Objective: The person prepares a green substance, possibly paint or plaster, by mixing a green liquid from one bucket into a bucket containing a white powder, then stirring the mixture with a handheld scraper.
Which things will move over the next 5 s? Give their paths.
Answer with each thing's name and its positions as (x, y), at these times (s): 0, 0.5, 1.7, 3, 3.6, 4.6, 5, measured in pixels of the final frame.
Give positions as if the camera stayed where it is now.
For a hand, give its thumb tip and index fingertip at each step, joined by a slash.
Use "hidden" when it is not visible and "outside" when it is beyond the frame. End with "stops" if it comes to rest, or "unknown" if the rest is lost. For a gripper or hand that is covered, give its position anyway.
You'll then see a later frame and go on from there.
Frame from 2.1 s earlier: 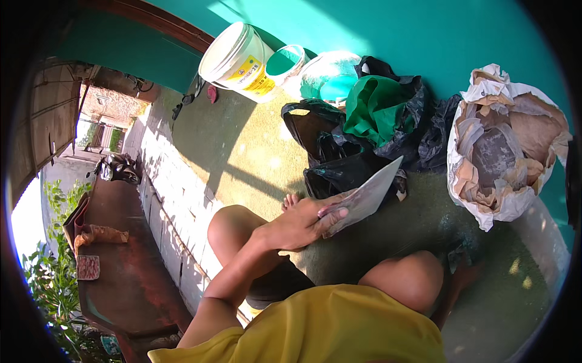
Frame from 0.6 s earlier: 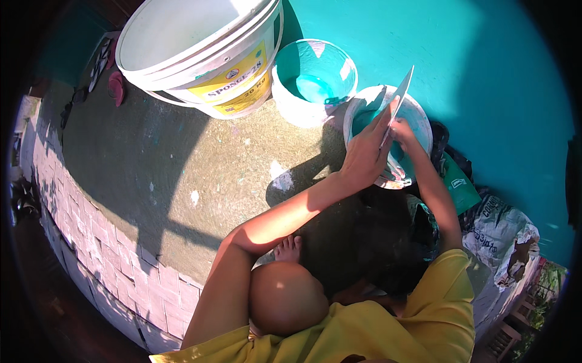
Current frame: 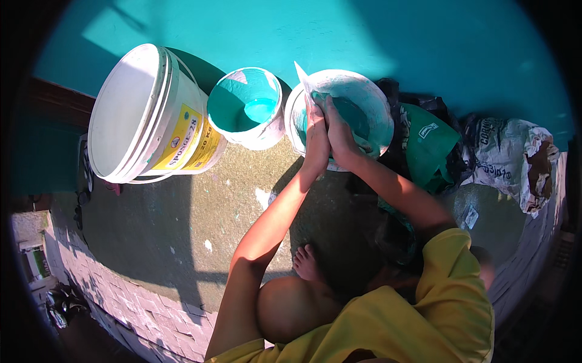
red plaster-stained flat scraper: (305, 89) (312, 91) (313, 85) (298, 110) (303, 103) (308, 94) (309, 110)
left hand: (314, 105)/(327, 99) (305, 115)/(314, 109) (318, 135)/(312, 102) (299, 143)/(294, 119) (308, 127)/(308, 108) (315, 136)/(306, 98) (311, 140)/(311, 101)
right hand: (329, 100)/(312, 101) (321, 91)/(326, 86) (307, 88)/(314, 75) (315, 105)/(312, 104) (324, 102)/(314, 103) (311, 105)/(306, 89) (309, 100)/(313, 75)

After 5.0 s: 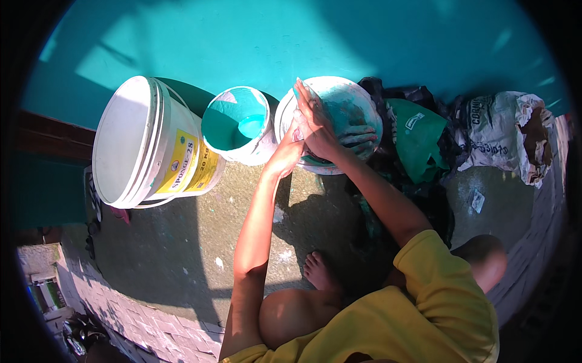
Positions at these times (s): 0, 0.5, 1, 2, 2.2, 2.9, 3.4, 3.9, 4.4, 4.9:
red plaster-stained flat scraper: (300, 118) (308, 113) (294, 106) (301, 118) (293, 127) (284, 113) (278, 102) (302, 107) (276, 105) (306, 139)
left hand: (306, 147)/(301, 109) (304, 150)/(301, 117) (295, 116)/(293, 103) (286, 133)/(296, 119) (296, 147)/(285, 124) (284, 140)/(272, 120) (390, 142)/(404, 118) (399, 122)/(406, 118) (409, 122)/(449, 84) (335, 103)/(318, 92)
right hand: (297, 109)/(298, 84) (313, 81)/(311, 74) (336, 99)/(326, 99) (321, 99)/(320, 110) (317, 113)/(319, 119) (298, 117)/(304, 115) (297, 147)/(300, 131) (306, 138)/(302, 125) (297, 137)/(300, 135) (323, 142)/(322, 126)

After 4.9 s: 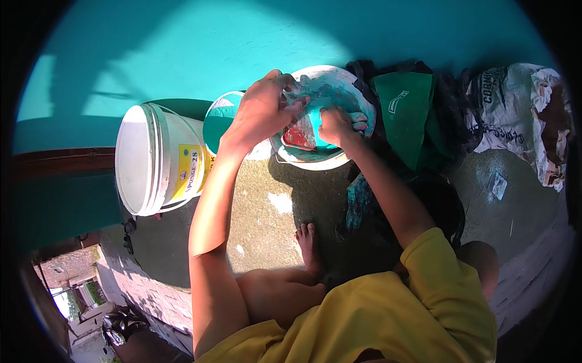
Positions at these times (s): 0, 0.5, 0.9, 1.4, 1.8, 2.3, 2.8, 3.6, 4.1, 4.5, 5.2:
red plaster-stained flat scraper: (305, 130) (292, 117) (300, 117) (295, 113) (295, 113) (300, 120) (284, 124) (284, 124) (284, 124) (284, 124) (333, 111)
cream plastic water dipper with handle: hidden hidden hidden hidden hidden (145, 176) (145, 176) (163, 159) (155, 164) (144, 169) (110, 180)
left hand: (307, 103)/(291, 93) (304, 143)/(295, 120) (310, 153)/(303, 122) (307, 143)/(308, 133) (302, 145)/(304, 129) (309, 134)/(295, 110) (137, 160)/(142, 169) (189, 162)/(185, 156) (173, 169)/(175, 173) (133, 187)/(139, 188) (81, 218)/(92, 223)
right hand: (322, 131)/(321, 114) (302, 98)/(293, 111) (312, 99)/(315, 113) (292, 160)/(297, 140) (295, 153)/(300, 143) (333, 109)/(334, 107) (347, 104)/(346, 102) (328, 131)/(332, 126) (332, 123)/(333, 121) (299, 118)/(314, 101) (336, 100)/(343, 81)

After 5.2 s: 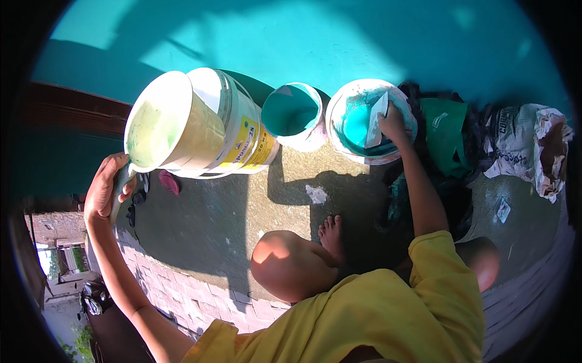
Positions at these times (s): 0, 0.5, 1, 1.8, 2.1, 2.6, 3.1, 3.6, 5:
red plaster-stained flat scraper: (377, 121) (372, 126) (369, 127) (369, 129) (368, 130) (374, 125) (373, 124) (377, 127) (384, 128)
small white bucket with green paint inside: (295, 116) (295, 116) (295, 116) (295, 116) (295, 116) (295, 116) (295, 116) (295, 116) (297, 161)
cream plastic water dipper with handle: (173, 123) (315, 108) (342, 95) (342, 90) (338, 86) (319, 92) (152, 112) (200, 128) hidden
left hand: (122, 153)/(131, 163) (287, 119)/(277, 128) (327, 98)/(306, 107) (330, 99)/(317, 98) (324, 100)/(315, 93) (294, 116)/(282, 107) (122, 141)/(132, 146) (188, 139)/(185, 146) (230, 147)/(232, 146)
right hand: (378, 113)/(385, 99) (377, 117)/(388, 96) (370, 108)/(373, 93) (367, 107)/(369, 99) (366, 103)/(367, 97) (379, 97)/(380, 94) (383, 95)/(384, 92) (387, 104)/(395, 90) (316, 180)/(318, 178)

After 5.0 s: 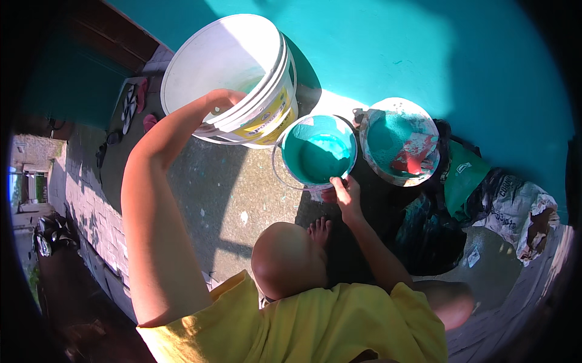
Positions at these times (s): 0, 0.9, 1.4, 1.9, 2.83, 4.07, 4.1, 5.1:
small white bucket with green paint inside: (318, 152) (316, 154) (316, 154) (316, 154) (316, 154) (320, 155) (316, 157) (315, 175)
cream plastic water dipper with handle: hidden (179, 108) (283, 175) (290, 145) (311, 79) (242, 81) stops
left hand: (253, 112)/(253, 112) (116, 177)/(123, 157) (259, 205)/(248, 212) (278, 184)/(265, 173) (259, 113)/(258, 121) (281, 187)/(272, 177) (278, 186)/(269, 176) (283, 193)/(275, 164)
right hand: (333, 178)/(333, 176) (329, 108)/(320, 113) (315, 146)/(307, 144) (319, 147)/(311, 145) (324, 143)/(321, 140) (360, 171)/(363, 134) (357, 171)/(360, 134) (356, 187)/(355, 152)

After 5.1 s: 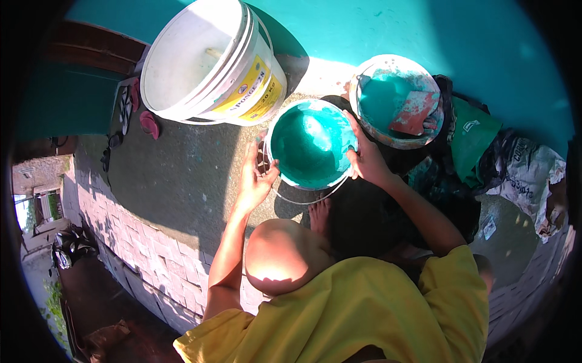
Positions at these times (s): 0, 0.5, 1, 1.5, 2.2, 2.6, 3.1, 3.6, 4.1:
small white bucket with green paint inside: (312, 145) (319, 139) (316, 120) (306, 101) (331, 88) (325, 82) (291, 128) (308, 144) (277, 157)
left hand: (271, 166)/(258, 136) (282, 157)/(271, 126) (279, 136)/(269, 102) (372, 44)/(357, 35) (420, 54)/(396, 41) (426, 48)/(392, 35) (261, 147)/(259, 134) (271, 164)/(268, 156) (248, 174)/(239, 167)
right hand: (353, 153)/(347, 115) (362, 143)/(357, 108) (360, 130)/(362, 98) (362, 126)/(356, 122) (372, 122)/(370, 123) (376, 121)/(371, 120) (345, 139)/(350, 103) (406, 98)/(411, 82) (396, 118)/(406, 112)

